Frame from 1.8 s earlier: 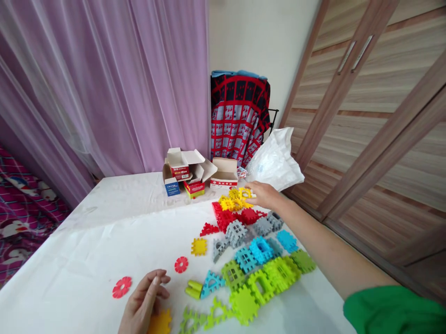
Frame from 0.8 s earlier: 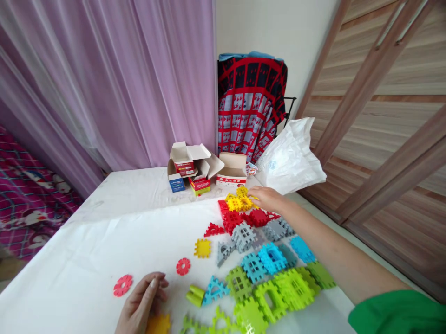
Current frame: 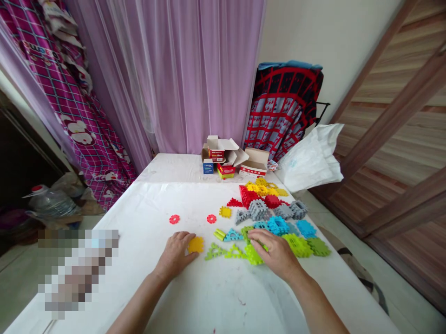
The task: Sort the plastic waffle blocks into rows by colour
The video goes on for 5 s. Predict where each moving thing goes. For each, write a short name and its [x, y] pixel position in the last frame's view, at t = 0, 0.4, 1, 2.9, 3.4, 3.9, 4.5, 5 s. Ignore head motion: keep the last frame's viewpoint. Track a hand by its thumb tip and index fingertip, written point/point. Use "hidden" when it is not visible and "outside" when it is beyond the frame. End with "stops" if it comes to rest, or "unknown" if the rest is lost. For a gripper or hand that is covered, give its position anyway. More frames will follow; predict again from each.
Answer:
yellow square waffle block: [197, 245] [220, 254] [220, 221] stops
yellow square waffle block: [226, 212] [226, 212] [226, 212] [232, 189] [240, 188] [230, 192] [246, 178] [286, 177]
left hand: [194, 253]/[196, 237] [219, 263]/[218, 231] [221, 227]/[219, 210] [232, 184]/[231, 184] [245, 181]/[239, 181] [232, 188]/[228, 187] [246, 174]/[241, 174] [239, 176]/[235, 176]
right hand: [255, 240]/[247, 240] [236, 264]/[226, 250] [245, 275]/[236, 274] unknown

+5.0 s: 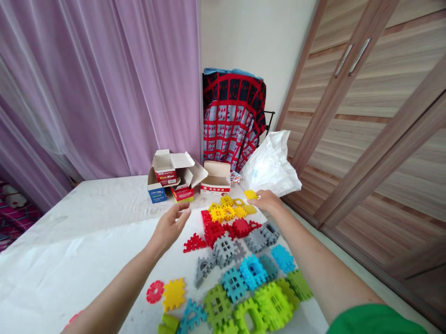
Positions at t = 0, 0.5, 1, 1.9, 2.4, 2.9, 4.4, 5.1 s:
yellow square waffle block: [174, 294] [174, 294] [174, 294] [174, 294] [174, 294] [174, 294] [221, 275] hidden
yellow square waffle block: [251, 195] [250, 208] [251, 213] [251, 213] [251, 213] [251, 213] [251, 213] hidden
green triangle waffle block: hidden hidden outside [149, 298] [177, 276] [176, 271] stops
left hand: [193, 212]/[190, 208] [147, 260]/[146, 253] outside [150, 307]/[152, 284] [174, 283]/[174, 265] [171, 273]/[172, 257] [191, 327]/[184, 279] [141, 293]/[144, 275]
right hand: [247, 202]/[254, 198] [247, 214]/[258, 210] [252, 217]/[256, 211] [277, 284]/[268, 274] [296, 306]/[286, 294] [287, 322]/[277, 309] [234, 272]/[229, 267] unknown

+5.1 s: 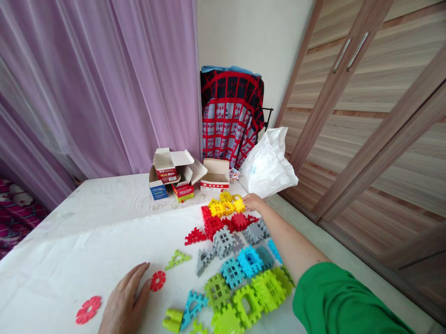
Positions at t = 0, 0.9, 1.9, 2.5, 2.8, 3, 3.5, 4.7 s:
red flower-shaped disc: [157, 280] [157, 280] [160, 283] [159, 282] [158, 280] [155, 271] [178, 241] [179, 243]
small green double-cylinder piece: [173, 320] [173, 320] [173, 320] [173, 320] [173, 320] [173, 320] [173, 320] [174, 279]
left hand: [147, 281]/[149, 265] [113, 302]/[113, 286] [162, 289]/[160, 271] [157, 290]/[159, 274] [160, 288]/[158, 278] [160, 272]/[157, 265] [180, 248]/[178, 239] [174, 289]/[171, 280]

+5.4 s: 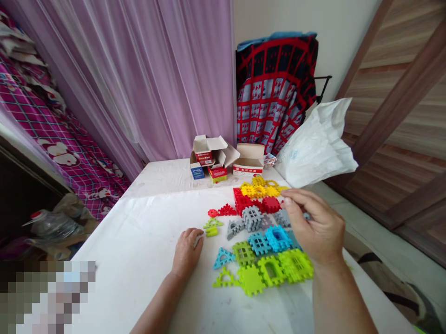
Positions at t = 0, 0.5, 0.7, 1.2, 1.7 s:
left hand: [201, 237]/[204, 234] [194, 213]/[198, 213] [196, 184]/[199, 179] [199, 144]/[199, 144] [203, 151]/[201, 150]

